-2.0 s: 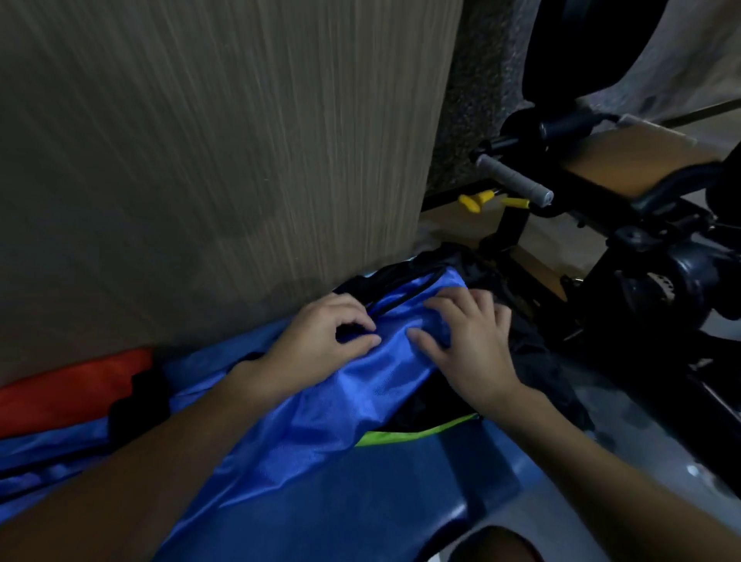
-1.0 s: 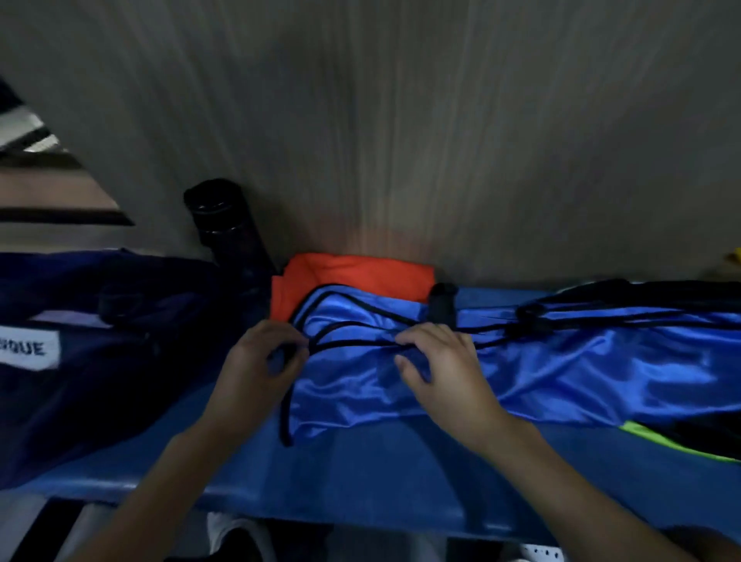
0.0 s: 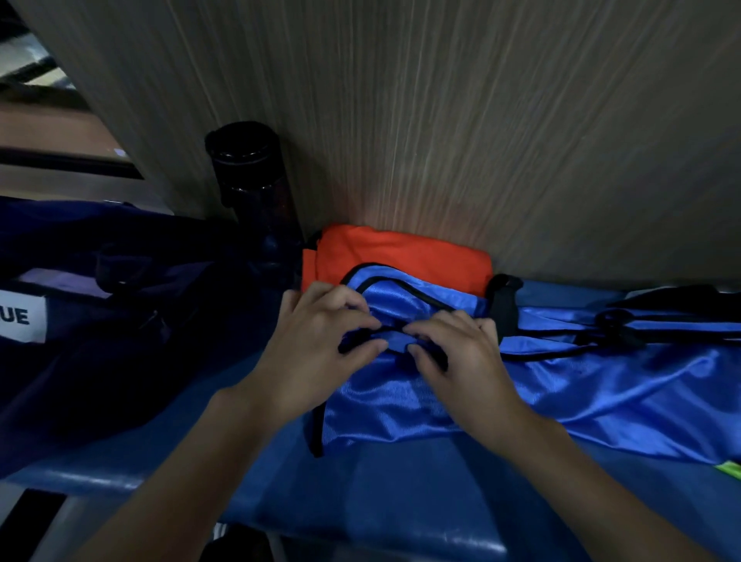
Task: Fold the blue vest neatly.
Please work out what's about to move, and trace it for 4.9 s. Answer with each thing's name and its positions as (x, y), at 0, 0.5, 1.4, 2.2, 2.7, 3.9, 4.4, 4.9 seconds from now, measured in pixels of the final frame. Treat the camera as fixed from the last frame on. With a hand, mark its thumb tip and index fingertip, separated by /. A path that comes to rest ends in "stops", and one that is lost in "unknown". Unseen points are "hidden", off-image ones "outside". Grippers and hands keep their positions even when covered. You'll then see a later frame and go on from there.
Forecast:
blue satin vest: (544, 380) (539, 373) (542, 372) (546, 371) (549, 369) (559, 367) (571, 415) (522, 438)
left hand: (390, 340)/(383, 325) (385, 295)/(387, 296) (384, 291)/(387, 285) (398, 307)/(402, 292) (372, 273)/(371, 275) (403, 314)/(403, 290) (327, 336)/(324, 343) (270, 364)/(268, 354)
right hand: (410, 348)/(404, 330) (413, 314)/(411, 302) (396, 336)/(398, 322) (421, 303)/(423, 306) (410, 312)/(409, 318) (415, 305)/(414, 302) (364, 341)/(360, 335) (363, 406)/(354, 383)

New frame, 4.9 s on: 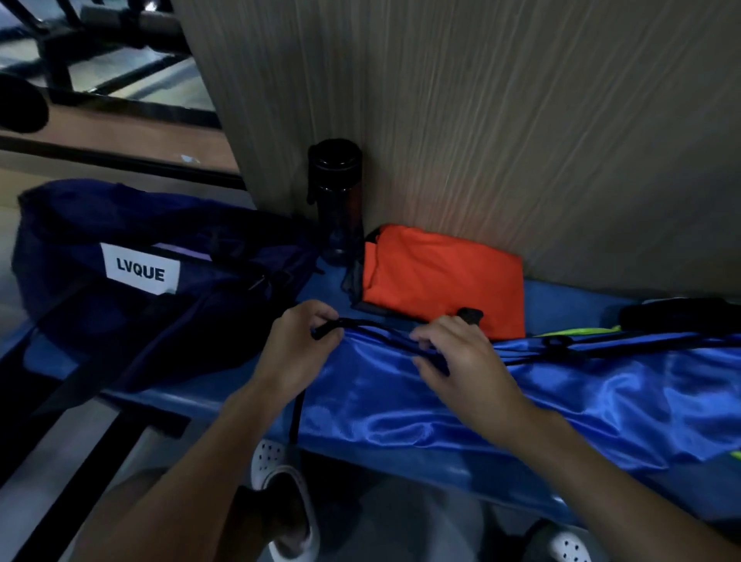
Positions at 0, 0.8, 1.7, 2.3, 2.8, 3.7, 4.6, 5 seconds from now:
blue satin vest: (544, 392) (547, 395) (516, 405) (510, 405) (519, 403) (545, 428) (598, 417) (599, 420)
left hand: (341, 326)/(341, 317) (401, 374)/(391, 347) (399, 378)/(394, 354) (417, 385)/(410, 346) (446, 404)/(446, 355) (701, 356)/(686, 353) outside outside
right hand: (415, 362)/(409, 343) (498, 391)/(498, 367) (509, 404)/(513, 385) (523, 396)/(525, 359) (547, 404)/(549, 375) outside outside outside

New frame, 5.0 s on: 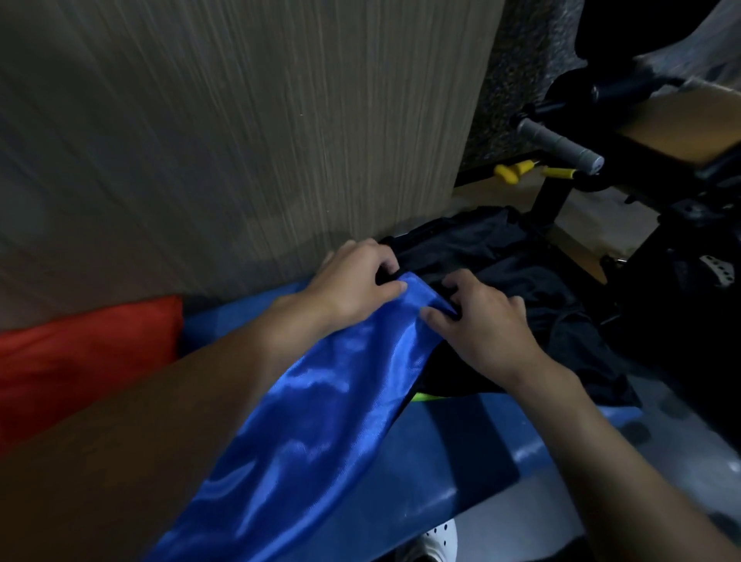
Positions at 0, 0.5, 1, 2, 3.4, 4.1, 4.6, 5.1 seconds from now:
blue satin vest: (284, 452) (286, 450) (274, 449) (236, 474) (155, 557) outside outside outside
left hand: (407, 283)/(396, 276) (411, 284)/(414, 265) (402, 274)/(417, 263) (378, 274)/(390, 269) (296, 402)/(319, 361) outside outside outside
right hand: (424, 300)/(445, 276) (429, 310)/(441, 308) (434, 310)/(447, 319) (421, 324)/(437, 324) (343, 395)/(348, 396) outside outside outside

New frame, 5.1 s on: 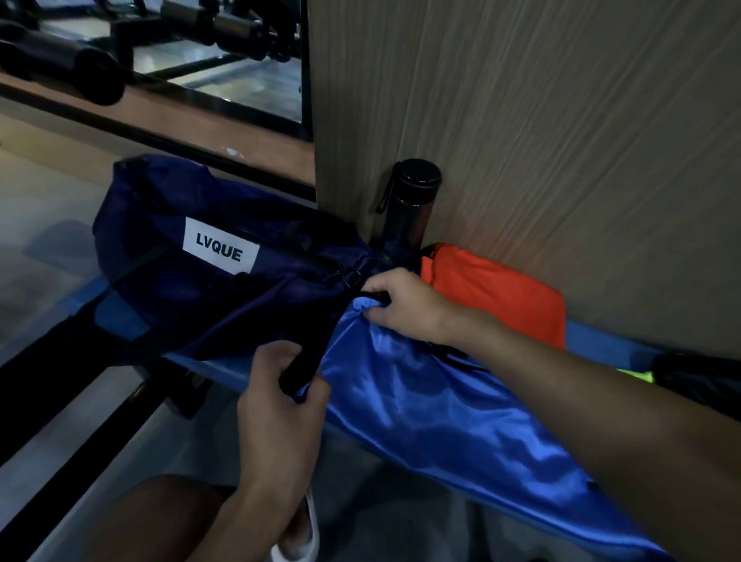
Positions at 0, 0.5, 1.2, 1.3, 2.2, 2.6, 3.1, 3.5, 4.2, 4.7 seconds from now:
blue satin vest: (469, 429) (544, 443) (529, 443) (532, 446) (531, 453) (553, 448) (648, 435) (636, 448) (613, 439) (603, 461)
left hand: (323, 374)/(309, 356) (499, 474)/(512, 421) (524, 467)/(509, 408) (526, 468)/(511, 411) (624, 430)/(667, 425) (644, 407)/(645, 401) (715, 354)/(712, 349) (636, 376)/(638, 372) (531, 425)/(539, 401) (534, 438)/(550, 432)
right hand: (368, 311)/(358, 308) (512, 374)/(494, 359) (540, 426)/(533, 383) (544, 423)/(536, 379) (651, 468)/(668, 491) (652, 458)/(670, 479) outside (706, 470)/(718, 454) (581, 524)/(589, 487) (627, 497)/(612, 469)

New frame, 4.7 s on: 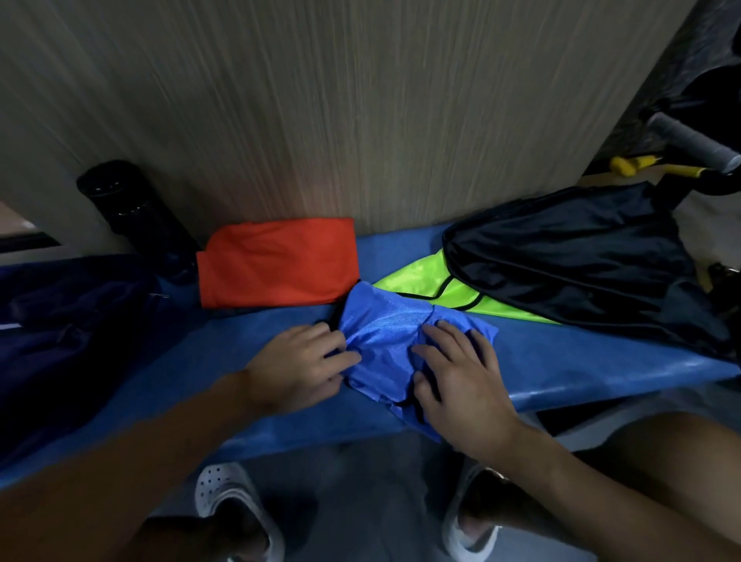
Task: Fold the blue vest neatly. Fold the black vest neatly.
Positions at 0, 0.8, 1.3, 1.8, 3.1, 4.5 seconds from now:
blue satin vest: (399, 353) (390, 364) (390, 360) (387, 364) (381, 371) (277, 256)
left hand: (340, 368)/(354, 354) (358, 351)/(356, 308) (370, 363)/(369, 318) (355, 338)/(352, 299) (346, 345)/(328, 288) (266, 267)/(260, 229)
right hand: (417, 374)/(414, 354) (416, 347)/(429, 320) (400, 364)/(416, 325) (426, 337)/(442, 307) (426, 333)/(441, 299) (296, 264)/(300, 236)

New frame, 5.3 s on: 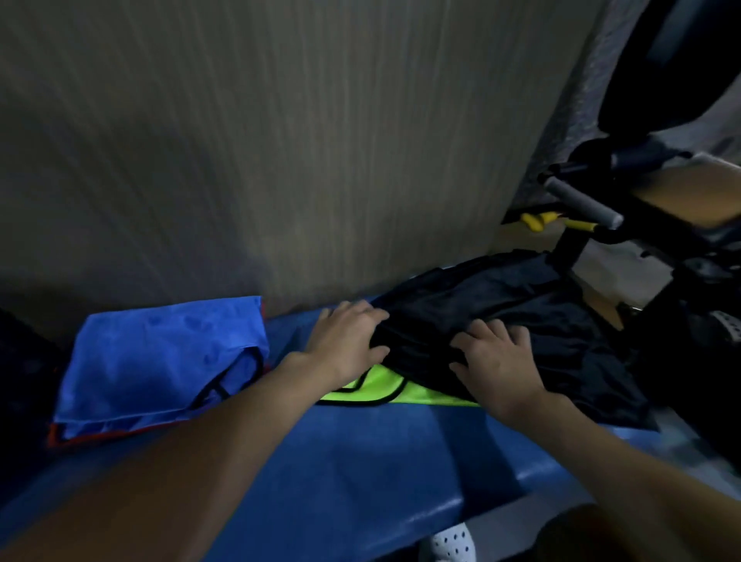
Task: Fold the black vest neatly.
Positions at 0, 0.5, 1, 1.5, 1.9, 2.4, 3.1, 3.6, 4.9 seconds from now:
black satin vest: (509, 324) (497, 304) (332, 350) (365, 406) (364, 406) (361, 390) (348, 406) (339, 429) (298, 367)
left hand: (391, 346)/(388, 310) (383, 262)/(387, 266) (70, 267)/(75, 282) (147, 434)/(149, 393) (236, 490)/(238, 429) (277, 371)/(276, 380) (206, 393)/(211, 400) (252, 436)/(253, 413) (38, 392)/(21, 417)
right hand: (451, 368)/(454, 348) (477, 268)/(482, 274) (294, 309)/(289, 288) (311, 401)/(309, 371) (332, 455)/(329, 433) (359, 362)/(339, 337) (308, 432)/(326, 437) (340, 446)/(347, 423) (189, 303)/(229, 218)

